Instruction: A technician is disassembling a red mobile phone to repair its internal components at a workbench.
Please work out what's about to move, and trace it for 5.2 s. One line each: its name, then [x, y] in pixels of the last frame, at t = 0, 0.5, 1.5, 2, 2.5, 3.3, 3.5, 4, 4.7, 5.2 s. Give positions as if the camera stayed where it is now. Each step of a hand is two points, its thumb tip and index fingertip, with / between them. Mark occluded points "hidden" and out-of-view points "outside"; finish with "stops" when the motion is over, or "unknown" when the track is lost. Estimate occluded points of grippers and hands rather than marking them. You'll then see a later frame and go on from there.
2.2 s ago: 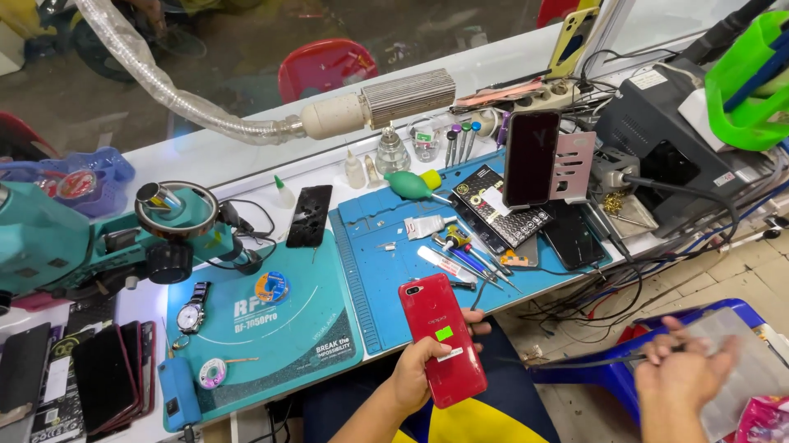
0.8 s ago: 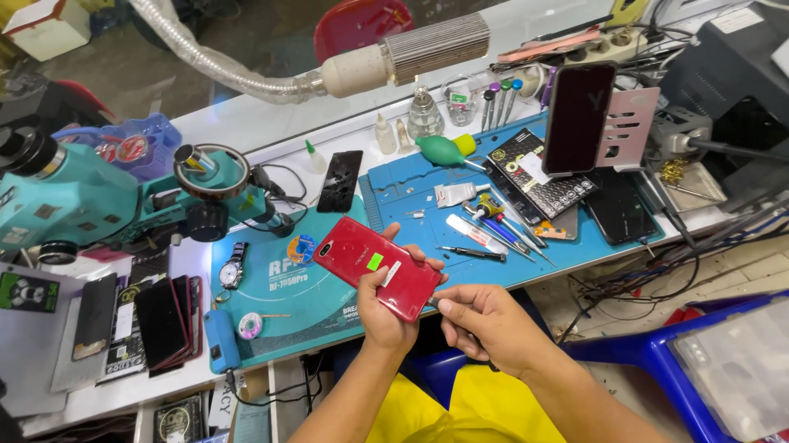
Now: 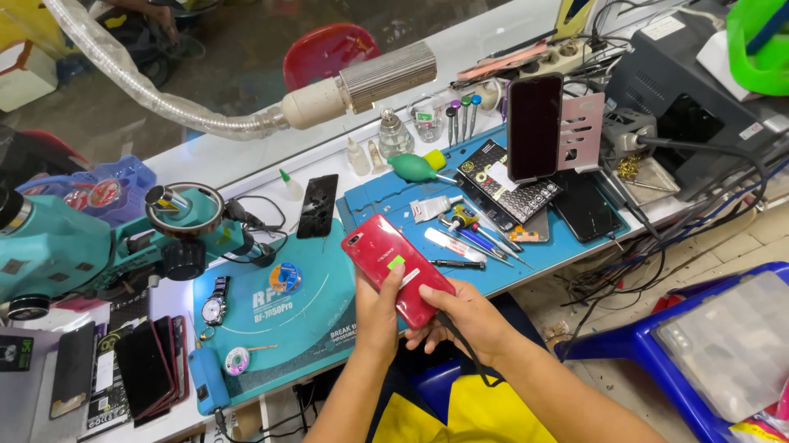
red phone with green sticker: [397, 269] [430, 222] [368, 262] [360, 268] [351, 269] [355, 264] [374, 256] [369, 245] stops
black charging cable: [472, 357] [481, 348] [408, 389] [401, 386] [403, 376] [415, 363] [444, 351] [437, 335] [429, 335] [423, 341]
green plastic basket: [761, 47] [761, 47] [788, 34] [761, 40] [762, 40] [762, 40] [762, 40] hidden hidden hidden
left hand: [401, 268]/[385, 243] [482, 320]/[473, 268] [351, 272]/[388, 262] [342, 276]/[382, 271] [333, 279]/[370, 267] [320, 280]/[378, 257] [345, 271]/[404, 247] [377, 262]/[372, 249] [357, 256]/[370, 243] [357, 258]/[370, 250]
right hand: [419, 287]/[405, 298] [488, 301]/[491, 270] outside [757, 38]/outside outside unknown

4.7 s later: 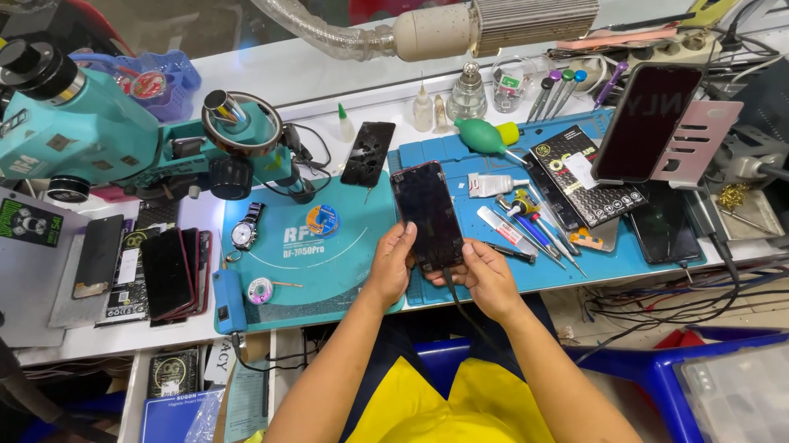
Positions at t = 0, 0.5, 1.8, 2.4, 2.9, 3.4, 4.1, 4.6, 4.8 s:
red phone with green sticker: [428, 217] [426, 217] [417, 211] [431, 261] [440, 257] [453, 277] [421, 256] [453, 240] [459, 231]
black charging cable: [469, 320] [461, 325] [477, 322] hidden hidden [493, 377] [475, 326] [482, 317] [498, 302]
left hand: [413, 221]/[428, 210] [412, 223]/[427, 218] [408, 220]/[412, 199] [429, 221]/[422, 225] [431, 233]/[404, 214] [458, 259]/[445, 240] [350, 236]/[424, 197] [438, 237]/[433, 214] [447, 244]/[426, 210]
right hand: [466, 246]/[444, 243] [455, 263]/[441, 249] outside [452, 310]/[456, 302] [462, 304]/[468, 293] [463, 267]/[473, 282] [452, 330]/[482, 278] [481, 310]/[471, 309] [486, 297]/[488, 286]

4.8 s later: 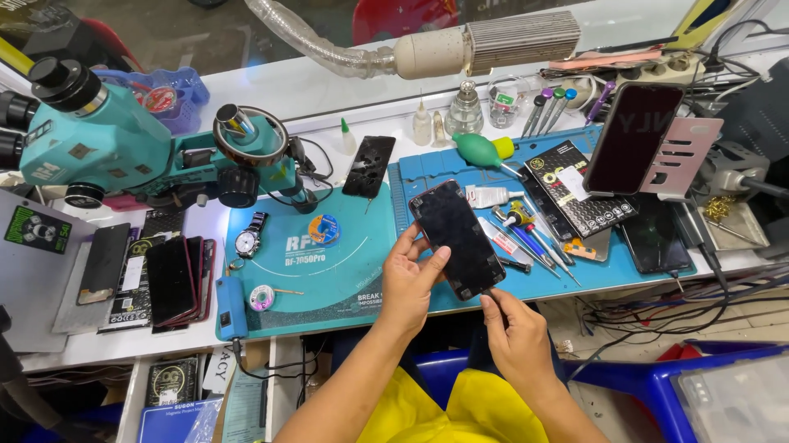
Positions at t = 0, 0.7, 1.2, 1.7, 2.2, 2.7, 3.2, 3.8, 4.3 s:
red phone with green sticker: [457, 240] [464, 238] [475, 244] [535, 197] [569, 189] stops
black charging cable: [496, 308] [511, 308] [526, 317] [574, 325] [580, 333] [513, 357] [485, 356] [514, 355] hidden
red phone with white stickers: [171, 279] [171, 279] [171, 279] [171, 279] [171, 279] [171, 279] [171, 279] [160, 273] [118, 321]
left hand: [446, 250]/[426, 218] [466, 266]/[441, 223] [481, 271]/[454, 232] [536, 204]/[507, 173] [584, 202]/[542, 160] [524, 233]/[502, 285] [202, 302]/[199, 286] [175, 284]/[114, 278] [75, 346]/[103, 306]
right hand: [484, 303]/[486, 292] [497, 300]/[503, 288] [512, 303]/[514, 297] [560, 313]/[561, 307] [564, 321]/[568, 313] [499, 356]/[498, 347] [471, 362]/[472, 347] [506, 355]/[507, 347] unknown

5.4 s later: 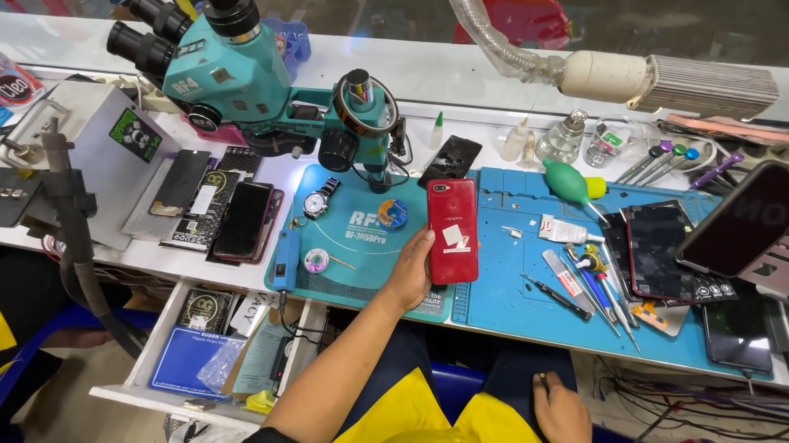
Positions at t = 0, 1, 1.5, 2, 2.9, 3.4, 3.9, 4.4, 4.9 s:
red phone with white stickers: [452, 230] [454, 226] [458, 234] [458, 235] [456, 238] [486, 239] [487, 240] [480, 260] [480, 246]
left hand: [432, 234]/[450, 221] [427, 224]/[467, 216] [430, 230]/[474, 225] [434, 231]/[473, 227] [446, 239]/[463, 222] [470, 256]/[459, 219] [473, 257]/[460, 219] [469, 207]/[457, 228] [489, 243]/[487, 228]
right hand: [538, 376]/[545, 387] [551, 397]/[544, 373] [474, 320]/[481, 283] [454, 424]/[450, 390] [455, 295]/[472, 261] [505, 273]/[502, 255] [508, 275]/[504, 256] [500, 294]/[498, 275] [481, 289]/[494, 259]

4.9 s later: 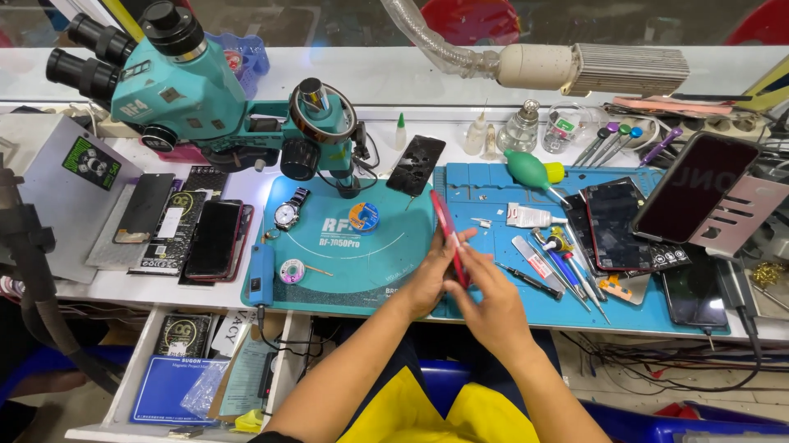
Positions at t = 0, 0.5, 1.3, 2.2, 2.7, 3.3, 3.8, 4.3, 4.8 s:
red phone with white stickers: [449, 239] [438, 236] [442, 235] [432, 227] [435, 226] [435, 226] [437, 223] stops
left hand: [453, 234]/[452, 220] [404, 225]/[455, 212] [409, 220]/[460, 219] [402, 217]/[441, 207] [405, 220]/[447, 215] [412, 223]/[439, 220] [412, 222]/[434, 220] [408, 220]/[434, 219] [407, 218]/[435, 214]
right hand: [452, 279]/[460, 249] [454, 286]/[450, 274] [461, 266]/[462, 259] [529, 282]/[538, 294] [558, 313]/[572, 317] [542, 329]/[563, 333] [542, 327]/[562, 337] [562, 321]/[572, 322] [559, 285]/[558, 283]

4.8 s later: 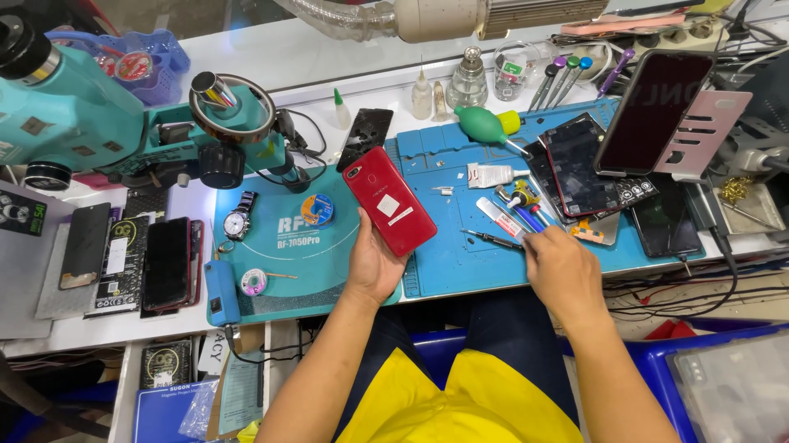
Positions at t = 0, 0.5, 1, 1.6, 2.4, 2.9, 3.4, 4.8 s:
black precision screwdriver: [497, 240] [523, 220] [560, 234] stops
flat metal pry tool with red label: [502, 219] [502, 219] [503, 221] [499, 205] [472, 221] [466, 223] [433, 241] [474, 248]
left hand: [356, 208]/[388, 198] [361, 208]/[388, 196] [362, 209]/[390, 197] [399, 217]/[388, 194] [404, 220]/[389, 196] [401, 218]/[385, 193] [404, 219]/[387, 193] [394, 213]/[382, 194]
right hand: [528, 246]/[527, 244] [548, 249]/[552, 242] [523, 246]/[525, 244] [517, 224]/[514, 222] [434, 227]/[447, 228] [439, 227]/[450, 232] [428, 235]/[431, 248] [439, 244]/[451, 243]

